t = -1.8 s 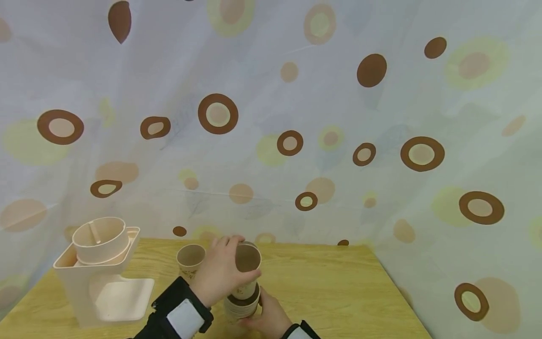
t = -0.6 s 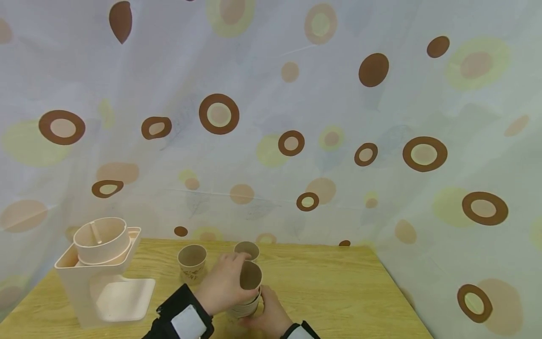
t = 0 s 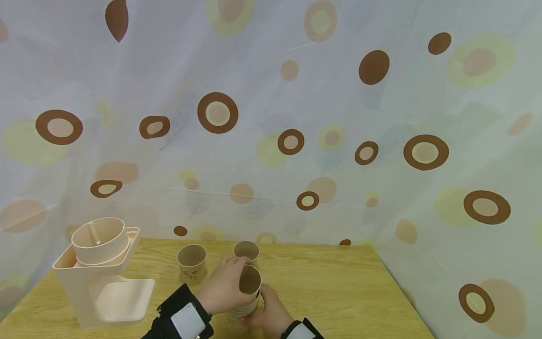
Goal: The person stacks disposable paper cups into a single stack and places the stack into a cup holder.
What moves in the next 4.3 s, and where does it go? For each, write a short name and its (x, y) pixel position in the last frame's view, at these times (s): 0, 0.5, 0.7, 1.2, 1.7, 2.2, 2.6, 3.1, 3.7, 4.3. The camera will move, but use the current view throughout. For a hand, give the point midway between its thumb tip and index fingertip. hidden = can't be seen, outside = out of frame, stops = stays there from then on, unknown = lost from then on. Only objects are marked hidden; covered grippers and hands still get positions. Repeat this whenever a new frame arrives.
brown paper cup: (191, 261) (191, 261) (191, 261) (191, 261) (191, 261) (195, 258) (197, 259) (202, 259) (218, 255) (234, 253)
left hand: (261, 276) (261, 279) (261, 280) (260, 282) (223, 249) (205, 253) (202, 253) (210, 250) (228, 243) (244, 242)

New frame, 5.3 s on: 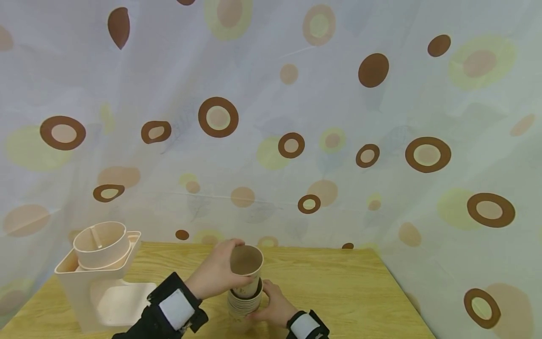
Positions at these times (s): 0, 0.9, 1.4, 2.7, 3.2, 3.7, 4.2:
brown paper cup: (246, 268) (248, 275) (247, 279) (246, 283) stops
left hand: (256, 257) (259, 265) (258, 272) (258, 276) (257, 277) (254, 283) (253, 284)
right hand: (253, 294) (252, 295) (253, 294) (253, 295) (253, 295) (253, 294) (271, 260)

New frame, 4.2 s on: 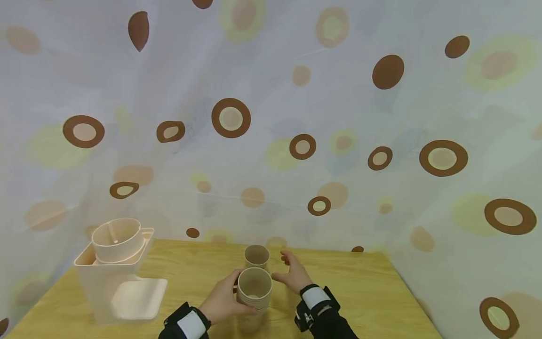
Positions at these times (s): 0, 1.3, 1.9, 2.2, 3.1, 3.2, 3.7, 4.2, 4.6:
brown paper cup: (257, 257) (271, 256) (275, 252) (272, 251) (252, 268) (250, 270) (250, 273) (250, 275) (250, 278)
right hand: (281, 261) (282, 248) (287, 239) (282, 240) (263, 255) (262, 258) (262, 260) (262, 264) (262, 267)

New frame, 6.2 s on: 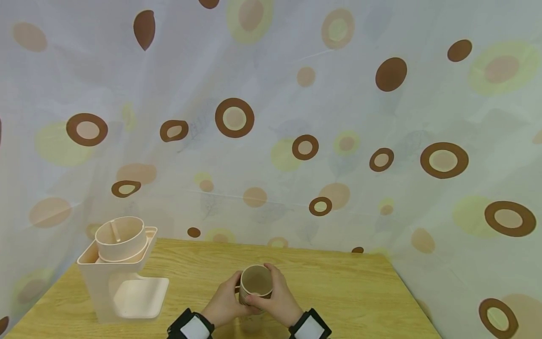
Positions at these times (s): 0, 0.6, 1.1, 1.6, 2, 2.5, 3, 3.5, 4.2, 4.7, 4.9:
stack of brown paper cups: (254, 303) (254, 301) (245, 287) (222, 265) (209, 252) (175, 232) (127, 213) (87, 195) (114, 214) (116, 215) (118, 219)
brown paper cup: (256, 281) (256, 281) (247, 267) (222, 243) (208, 229) (172, 208) (117, 190) (65, 178) (109, 197) (113, 198) (115, 202)
left hand: (264, 285) (262, 288) (253, 282) (233, 261) (219, 251) (188, 232) (143, 215) (108, 197) (129, 219) (131, 222) (132, 226)
right hand: (263, 271) (263, 272) (275, 262) (276, 269) (274, 276) (272, 285) stops

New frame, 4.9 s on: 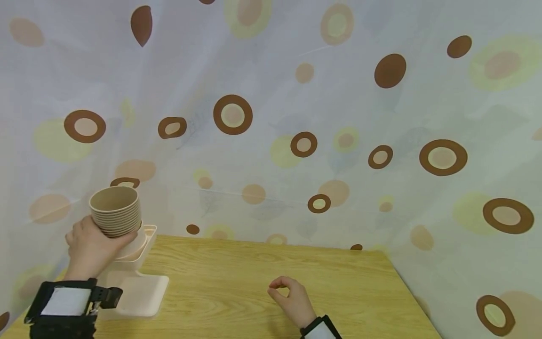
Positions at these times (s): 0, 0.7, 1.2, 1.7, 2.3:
left hand: (130, 223) (124, 203) (126, 207) (130, 216) unknown

